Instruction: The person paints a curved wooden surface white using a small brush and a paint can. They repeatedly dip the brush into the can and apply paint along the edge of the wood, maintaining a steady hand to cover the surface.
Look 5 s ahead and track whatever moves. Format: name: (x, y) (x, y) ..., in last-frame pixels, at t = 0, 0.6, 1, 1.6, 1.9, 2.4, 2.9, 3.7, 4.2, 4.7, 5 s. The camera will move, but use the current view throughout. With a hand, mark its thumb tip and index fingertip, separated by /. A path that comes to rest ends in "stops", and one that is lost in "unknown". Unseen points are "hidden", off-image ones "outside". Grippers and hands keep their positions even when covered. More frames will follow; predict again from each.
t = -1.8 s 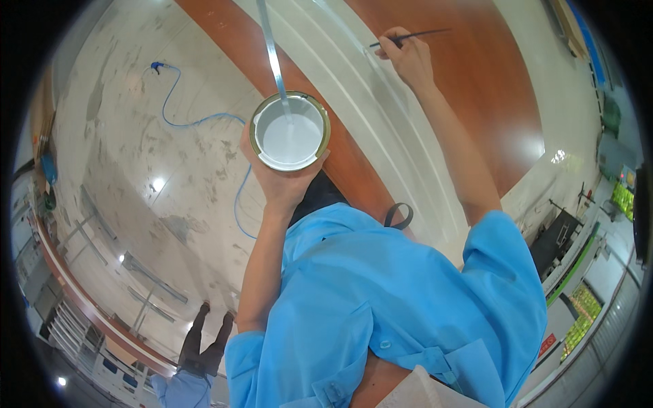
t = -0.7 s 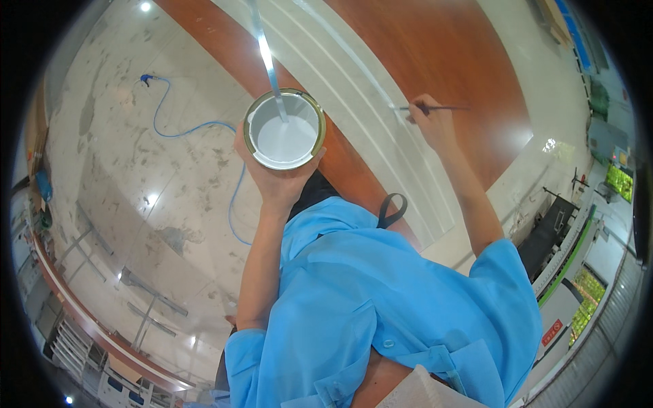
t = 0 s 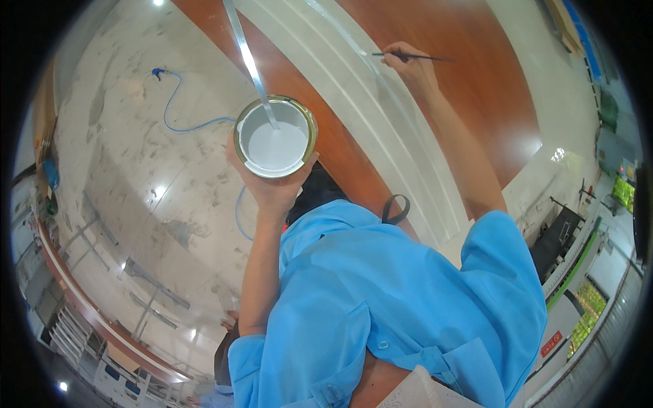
open can of white paint with stirring stick: (276, 137) (287, 135) (285, 134) (291, 139) (284, 137) (280, 160) (283, 172) (303, 177) (412, 167) (432, 183) (428, 182)
thin dark blue paintbrush: (405, 56) (404, 47) (432, 102) (430, 99) (450, 126) (449, 127) (419, 80) (462, 160) (494, 227) (500, 233) (493, 213)
left hand: (320, 156)/(244, 123) (327, 158)/(251, 119) (327, 158)/(252, 120) (332, 162)/(258, 122) (327, 160)/(251, 122) (322, 179)/(246, 147) (320, 184)/(248, 162) (331, 195)/(282, 159) (418, 192)/(399, 142) (431, 200)/(428, 159) (428, 198)/(422, 159)
right hand: (389, 55)/(388, 54) (383, 48)/(382, 46) (415, 101)/(414, 100) (412, 95)/(409, 96) (433, 122)/(432, 125) (432, 124)/(430, 127) (407, 86)/(407, 92) (446, 146)/(444, 146) (469, 215)/(472, 209) (484, 223)/(484, 216) (491, 207)/(485, 205)

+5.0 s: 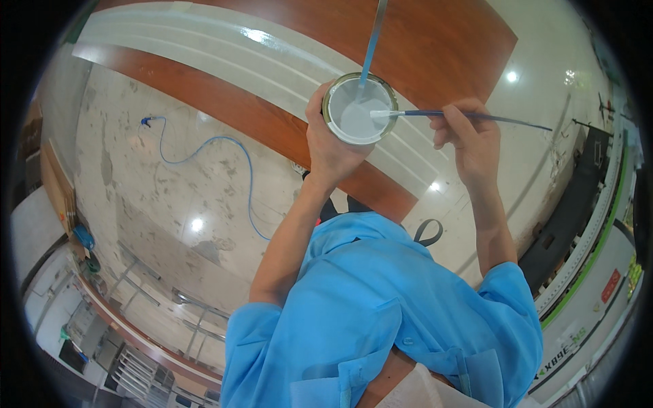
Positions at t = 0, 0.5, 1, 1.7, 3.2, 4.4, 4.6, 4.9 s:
open can of white paint with stirring stick: (360, 109) (358, 108) (353, 109) (339, 106) (321, 120) (304, 117) stops
thin dark blue paintbrush: (461, 114) (454, 133) (448, 124) (439, 104) (447, 97) (439, 72) (409, 63) (434, 71)
left hand: (376, 129)/(330, 85) (380, 135)/(325, 91) (378, 135)/(324, 92) (371, 127)/(318, 96) (358, 136)/(298, 109) (345, 135)/(276, 109) stops
right hand: (453, 107)/(446, 108) (444, 133)/(441, 123) (449, 119)/(439, 118) (440, 94)/(432, 96) (425, 93)/(426, 96) (408, 69)/(407, 70) (385, 61)/(384, 61) (404, 70)/(405, 70)

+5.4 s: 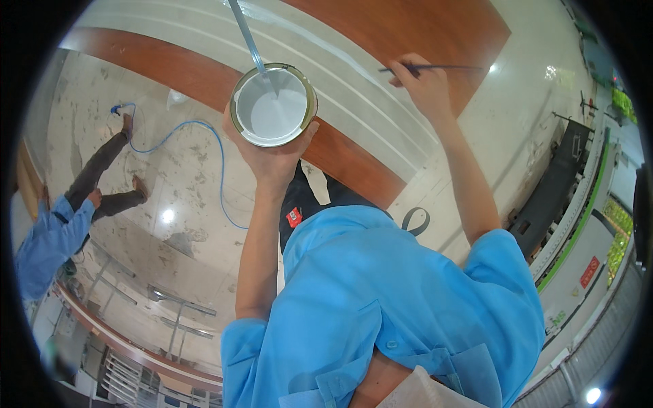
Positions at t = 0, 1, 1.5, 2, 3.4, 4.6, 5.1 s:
open can of white paint with stirring stick: (273, 105) (285, 111) (278, 101) (310, 129) (391, 143) (346, 129) (348, 136)
thin dark blue paintbrush: (425, 67) (434, 87) (426, 71) (473, 111) (472, 137) (428, 87) (451, 119)
left hand: (317, 125)/(241, 95) (330, 130)/(254, 99) (326, 122)/(246, 91) (346, 148)/(273, 114) (411, 159)/(367, 128) (383, 142)/(321, 121) (384, 149)/(320, 127)
right hand: (393, 65)/(393, 67) (406, 79)/(404, 83) (400, 67)/(397, 72) (445, 98)/(440, 97) (472, 128)/(466, 138) (406, 77)/(404, 85) (430, 110)/(431, 118)

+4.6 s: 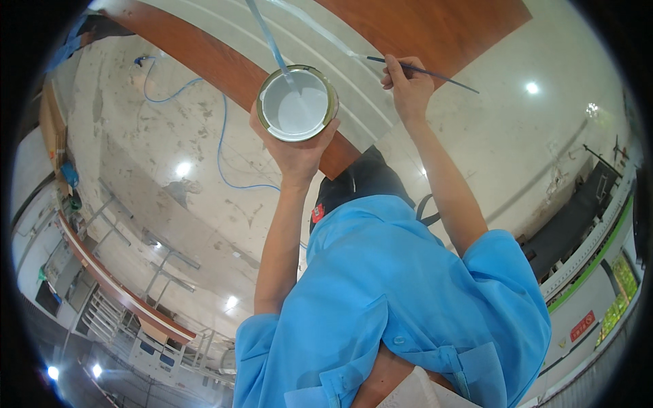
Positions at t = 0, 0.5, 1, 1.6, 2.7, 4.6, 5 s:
open can of white paint with stirring stick: (296, 103) (296, 110) (290, 116) (283, 116) (287, 118) (280, 116) (279, 117)
thin dark blue paintbrush: (417, 70) (442, 111) (437, 96) (395, 16) (441, 98) (437, 87) (432, 76)
left hand: (340, 121)/(268, 93) (338, 128)/(266, 99) (333, 133)/(257, 106) (329, 128)/(250, 110) (332, 138)/(255, 108) (327, 133)/(248, 106) (325, 132)/(246, 108)
right hand: (390, 56)/(391, 66) (417, 96)/(419, 107) (410, 87)/(417, 97) (360, 20)/(370, 28) (415, 89)/(424, 100) (408, 79)/(416, 91) (401, 67)/(411, 78)

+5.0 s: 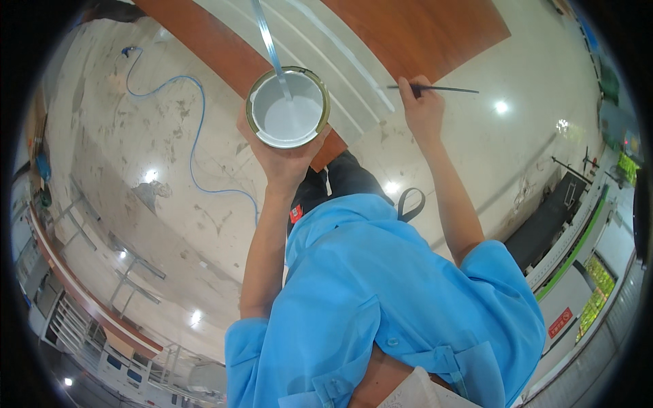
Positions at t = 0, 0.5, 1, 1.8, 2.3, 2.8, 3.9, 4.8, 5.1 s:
open can of white paint with stirring stick: (289, 108) (286, 112) (287, 113) (279, 119) (277, 124) (278, 128) (275, 126) (311, 92) (357, 64)
thin dark blue paintbrush: (428, 88) (383, 28) (427, 106) outside hidden hidden (458, 78) hidden hidden
left hand: (331, 129)/(256, 95) (330, 130)/(253, 102) (328, 132)/(257, 104) (323, 127)/(245, 114) (320, 128)/(241, 123) (320, 131)/(244, 128) (315, 138)/(244, 115) (380, 108)/(245, 87) (420, 87)/(287, 41)
right hand: (401, 78)/(408, 89) (357, 27)/(366, 34) (406, 100)/(412, 109) outside outside outside (445, 77)/(450, 84) unknown

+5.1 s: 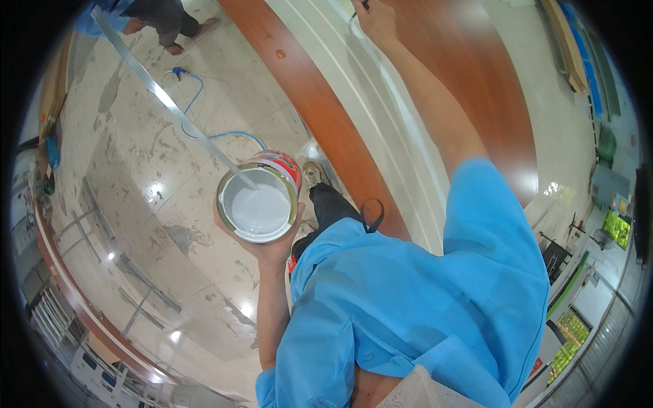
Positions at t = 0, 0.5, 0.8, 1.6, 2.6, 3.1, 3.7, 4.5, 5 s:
open can of white paint with stirring stick: (259, 200) (281, 187) (286, 172) (306, 191) (292, 98) (359, 67) (386, 77) (374, 82) (353, 85)
thin dark blue paintbrush: (362, 5) (429, 90) (444, 144) (448, 56) (455, 82) (507, 102) (491, 112) (443, 111) (460, 150)
left hand: (295, 205)/(233, 193) (325, 209)/(241, 177) (324, 193)/(256, 153) (345, 205)/(266, 174) (333, 129)/(265, 80) (378, 102)/(335, 35) (394, 108)/(370, 43) (385, 115)/(358, 56) (370, 119)/(340, 61)
right hand: (355, 3)/(364, 5) (409, 87)/(415, 96) (429, 139)/(434, 147) (435, 55)/(438, 58) (444, 75)/(446, 86) (492, 93)/(489, 99) (440, 92)/(443, 87) (459, 112)/(447, 118) (452, 136)/(447, 144)

